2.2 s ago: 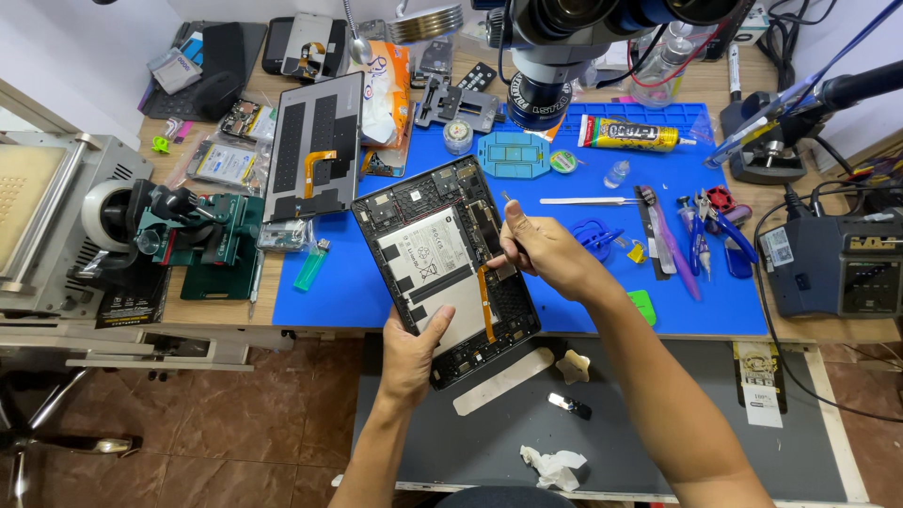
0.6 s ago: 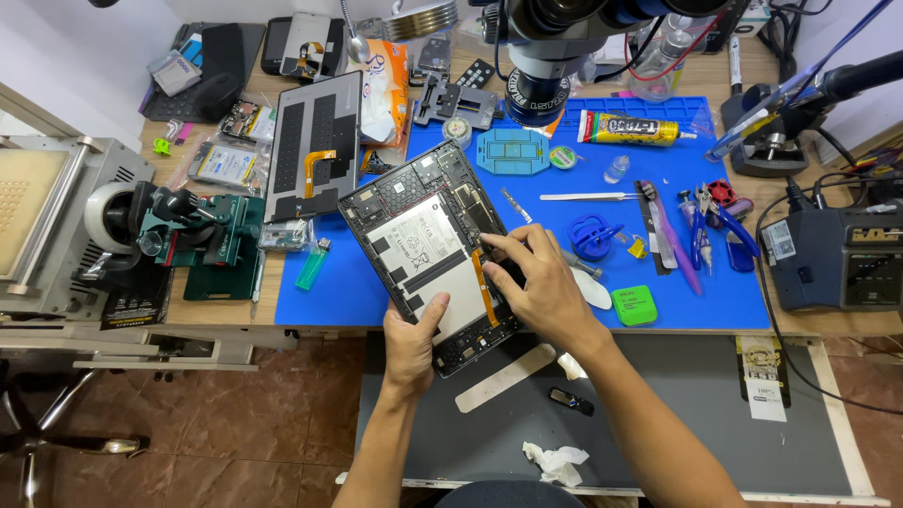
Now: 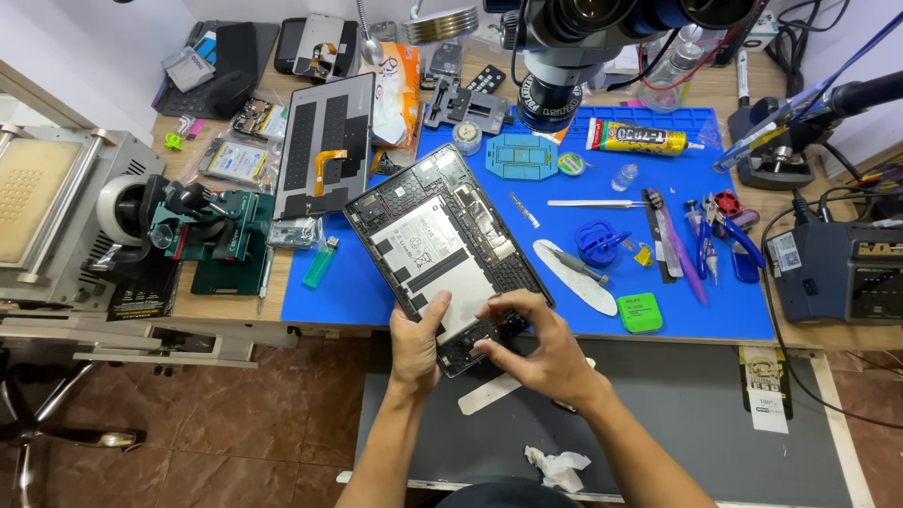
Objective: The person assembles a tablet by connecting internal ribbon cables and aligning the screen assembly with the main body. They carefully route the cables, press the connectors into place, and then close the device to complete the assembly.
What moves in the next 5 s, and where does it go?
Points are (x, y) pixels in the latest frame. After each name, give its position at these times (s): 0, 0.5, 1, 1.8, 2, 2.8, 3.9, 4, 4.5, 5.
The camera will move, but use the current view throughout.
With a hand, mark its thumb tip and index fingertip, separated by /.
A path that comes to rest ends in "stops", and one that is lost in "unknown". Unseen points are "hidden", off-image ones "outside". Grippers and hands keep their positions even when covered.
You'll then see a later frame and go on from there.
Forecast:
open tablet body with battery: (447, 258) (455, 265) (447, 263) (457, 270) (460, 271) (459, 274) (461, 286) (457, 284) (453, 281) (445, 286)
long orange ribbon cable: (487, 322) (485, 353) (486, 313) (501, 304) (502, 305) (500, 308) (502, 316) (498, 312) (497, 314) (480, 315)
left hand: (449, 292)/(432, 278) (442, 298)/(434, 280) (441, 298)/(435, 282) (459, 309)/(433, 277) (462, 310)/(432, 278) (464, 314)/(439, 282) (466, 319)/(447, 293) (463, 317)/(443, 290) (461, 316)/(437, 287) (464, 314)/(444, 298)
right hand: (480, 354)/(492, 314) (481, 383)/(494, 380) (500, 346)/(522, 318) (498, 274)/(495, 249) (498, 277)/(495, 253) (496, 276)/(501, 265) (493, 273)/(493, 246) (510, 266)/(523, 220) (512, 279)/(498, 272) (507, 277)/(513, 243)

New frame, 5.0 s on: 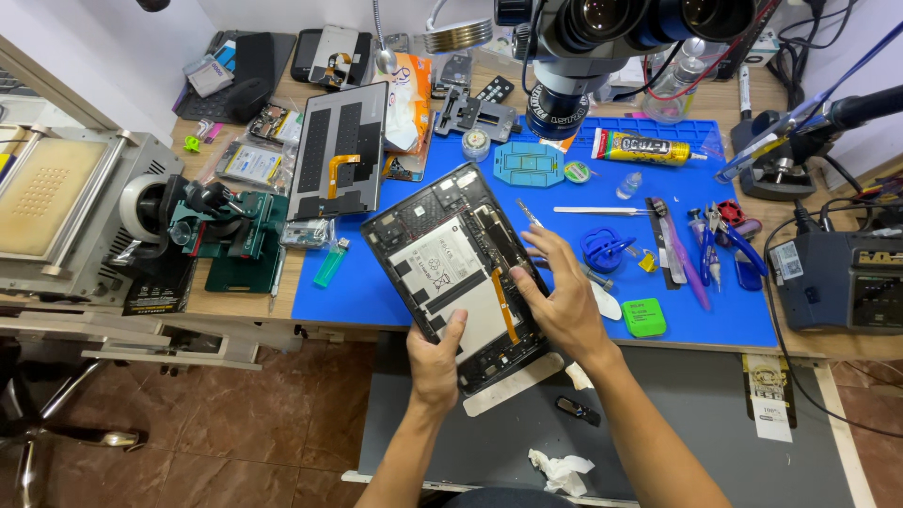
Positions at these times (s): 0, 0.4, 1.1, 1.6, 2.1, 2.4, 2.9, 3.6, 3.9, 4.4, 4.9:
open tablet body with battery: (457, 278) (475, 306) (455, 299) (467, 286) stops
tablet screen panel: (339, 150) (339, 150) (339, 150) (329, 149) (358, 180) (365, 253) (371, 220) (385, 219) (388, 218) (383, 218) (356, 223)
left hand: (471, 312)/(453, 296) (471, 347)/(466, 318) (487, 347)/(505, 353) (511, 372)/(520, 386) (317, 306)/(331, 300) (352, 287)/(350, 261) (396, 281)/(400, 286) (407, 276)/(414, 281) (406, 275)/(415, 278) (406, 271)/(402, 269) (382, 261)/(383, 264)
right hand: (515, 276)/(521, 243) (527, 249)/(514, 269) (474, 225)/(482, 234) (339, 184)/(353, 180) (401, 226)/(396, 203) (430, 289)/(409, 256) (474, 227)/(465, 220) (474, 246)/(469, 249) (470, 232)/(467, 237) (459, 268)/(463, 244) (456, 277)/(461, 251)

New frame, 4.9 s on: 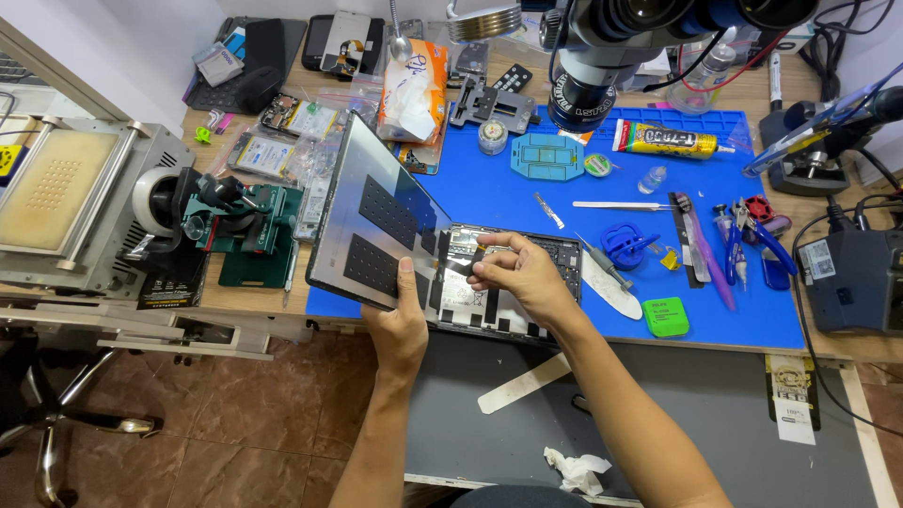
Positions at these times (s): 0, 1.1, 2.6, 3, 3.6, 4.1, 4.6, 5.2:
tablet screen panel: (375, 223) (396, 218) (407, 218) stops
left hand: (402, 262)/(404, 265) (421, 270)/(416, 268) (430, 272)/(431, 273) (434, 270)/(440, 280) (431, 268)/(433, 273) (434, 270)/(430, 265) stops
right hand: (475, 276)/(480, 249) (475, 271)/(474, 258) (477, 270)/(486, 264) (481, 270)/(487, 260) (466, 285)/(477, 265) stops

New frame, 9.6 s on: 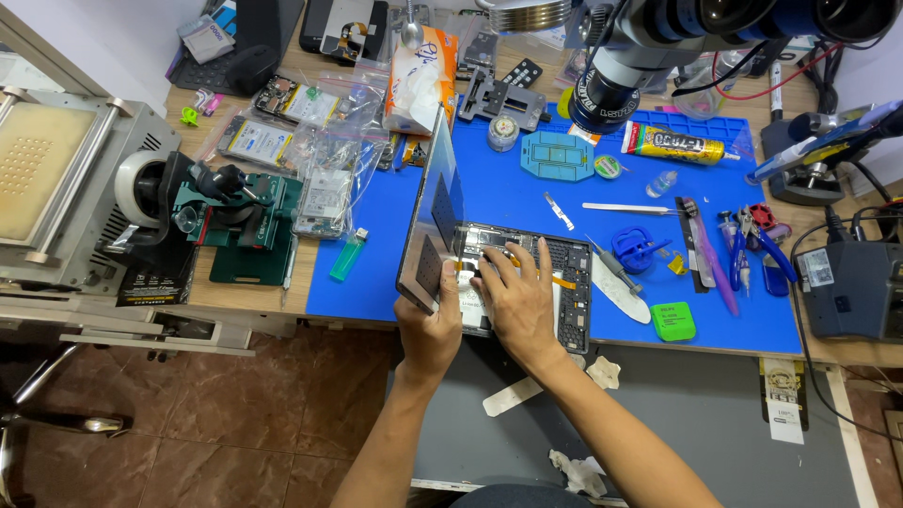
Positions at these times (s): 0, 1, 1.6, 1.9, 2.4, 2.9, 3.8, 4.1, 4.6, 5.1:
right hand: (473, 284)/(482, 269) (470, 285)/(479, 251) (473, 286)/(484, 251) (488, 276)/(485, 253) (488, 247)/(493, 233) (490, 259)/(496, 231) (495, 255)/(498, 233) (488, 257)/(496, 233) (486, 258)/(494, 233) (494, 274)/(496, 257)

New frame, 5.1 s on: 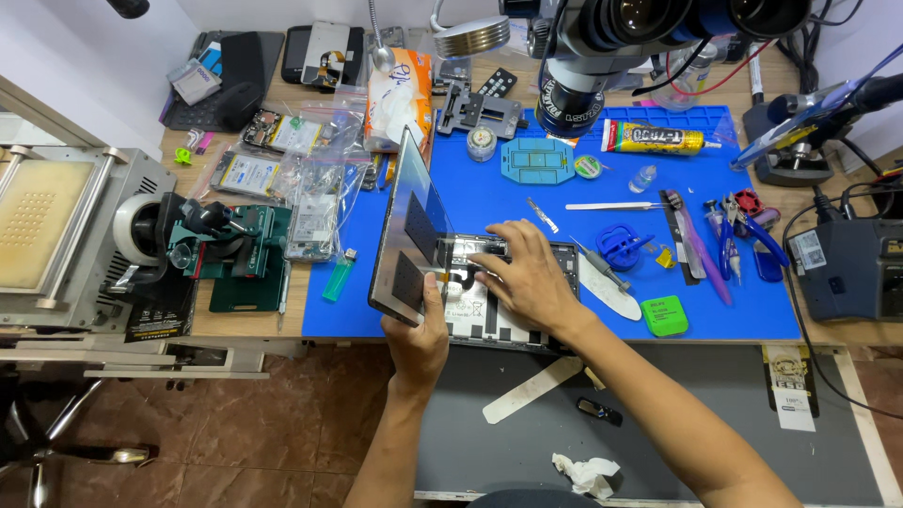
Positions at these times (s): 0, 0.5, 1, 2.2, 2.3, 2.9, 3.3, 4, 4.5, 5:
tablet screen panel: (408, 230) (415, 231) (409, 236) (414, 234) (414, 234) (414, 235) (415, 235) (421, 233) (488, 242) (505, 291)
long orange ribbon cable: (519, 281) (519, 281) (519, 281) (518, 281) (518, 281) (519, 281) (521, 280) (522, 279) (542, 289) hidden
left hand: (431, 284)/(425, 283) (434, 282)/(431, 282) (431, 292)/(426, 290) (436, 291)/(438, 292) (436, 291)/(440, 293) (436, 292)/(441, 294) (437, 289)/(443, 297) (440, 290)/(447, 298) (472, 292)/(481, 259) (499, 310)/(527, 287)
right hand: (477, 284)/(479, 267) (471, 292)/(476, 274) (505, 263)/(499, 243) (488, 271)/(492, 245) (487, 272)/(491, 244) (489, 269)/(492, 245) (486, 270)/(491, 244) (486, 269)/(491, 242) (616, 211)/(575, 215) (573, 315)/(592, 228)

